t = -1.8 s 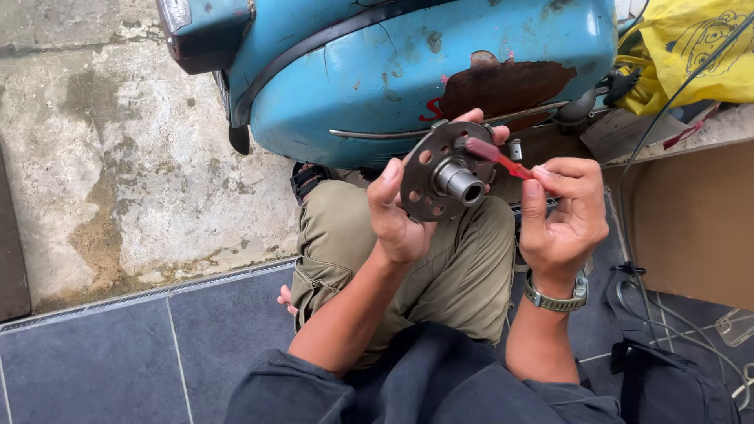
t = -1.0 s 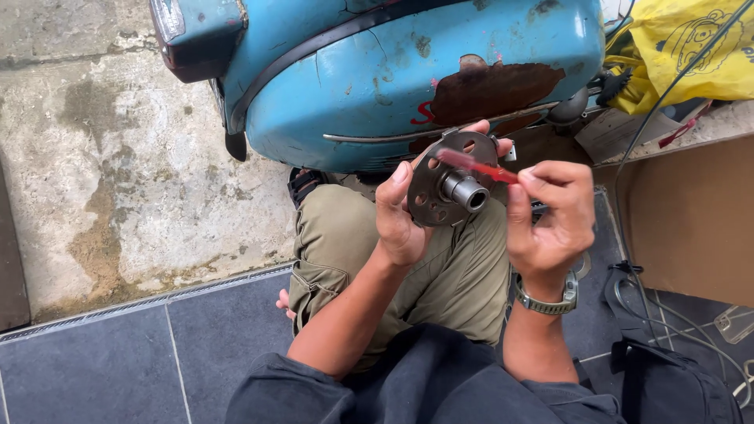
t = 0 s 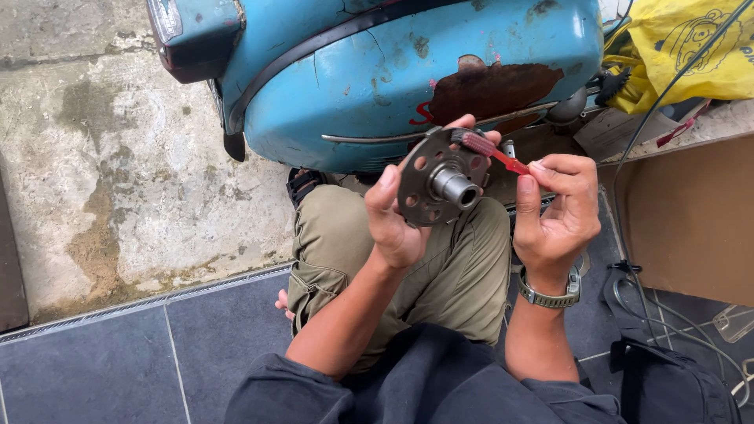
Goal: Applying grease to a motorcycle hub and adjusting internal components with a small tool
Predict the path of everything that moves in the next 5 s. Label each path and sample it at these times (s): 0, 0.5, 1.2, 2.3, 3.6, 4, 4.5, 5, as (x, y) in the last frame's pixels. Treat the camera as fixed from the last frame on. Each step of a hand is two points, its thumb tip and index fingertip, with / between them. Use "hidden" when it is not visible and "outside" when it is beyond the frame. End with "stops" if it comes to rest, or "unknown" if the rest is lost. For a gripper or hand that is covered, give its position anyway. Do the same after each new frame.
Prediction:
round perforated metal hub plate: (444, 178) (450, 181) (446, 181) (444, 176) (420, 163) (433, 170) (439, 175) (447, 180)
red toothbrush: (510, 163) (515, 163) (515, 165) (519, 165) (458, 118) (492, 131) (507, 154) (519, 164)
left hand: (394, 168)/(469, 120) (404, 171)/(479, 125) (399, 174)/(473, 123) (395, 170)/(470, 121) (357, 147)/(436, 110) (383, 149)/(464, 117) (392, 155)/(475, 129) (403, 163)/(482, 136)
right hand: (531, 174)/(533, 175) (531, 173)/(537, 173) (533, 173)/(537, 173) (535, 174)/(540, 171) (505, 107)/(492, 104) (531, 133)/(531, 126) (527, 161)/(533, 153) (536, 169)/(541, 162)

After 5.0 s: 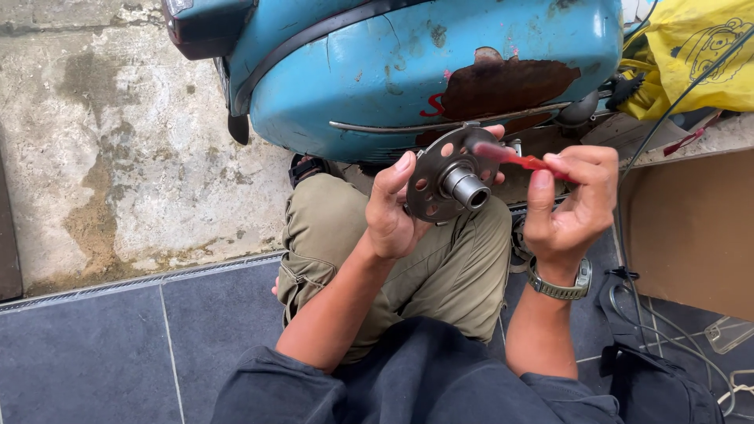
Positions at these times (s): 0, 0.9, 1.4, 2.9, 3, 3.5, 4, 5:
red toothbrush: (528, 163) (526, 163) (522, 166) (528, 160) (516, 170) (529, 164) (518, 174) (526, 167)
right hand: (545, 169)/(551, 162) (543, 170)/(547, 165) (541, 172)/(543, 166) (547, 169)/(550, 161) (535, 177)/(539, 168) (548, 172)/(550, 165) (535, 182)/(538, 170) (543, 175)/(546, 166)

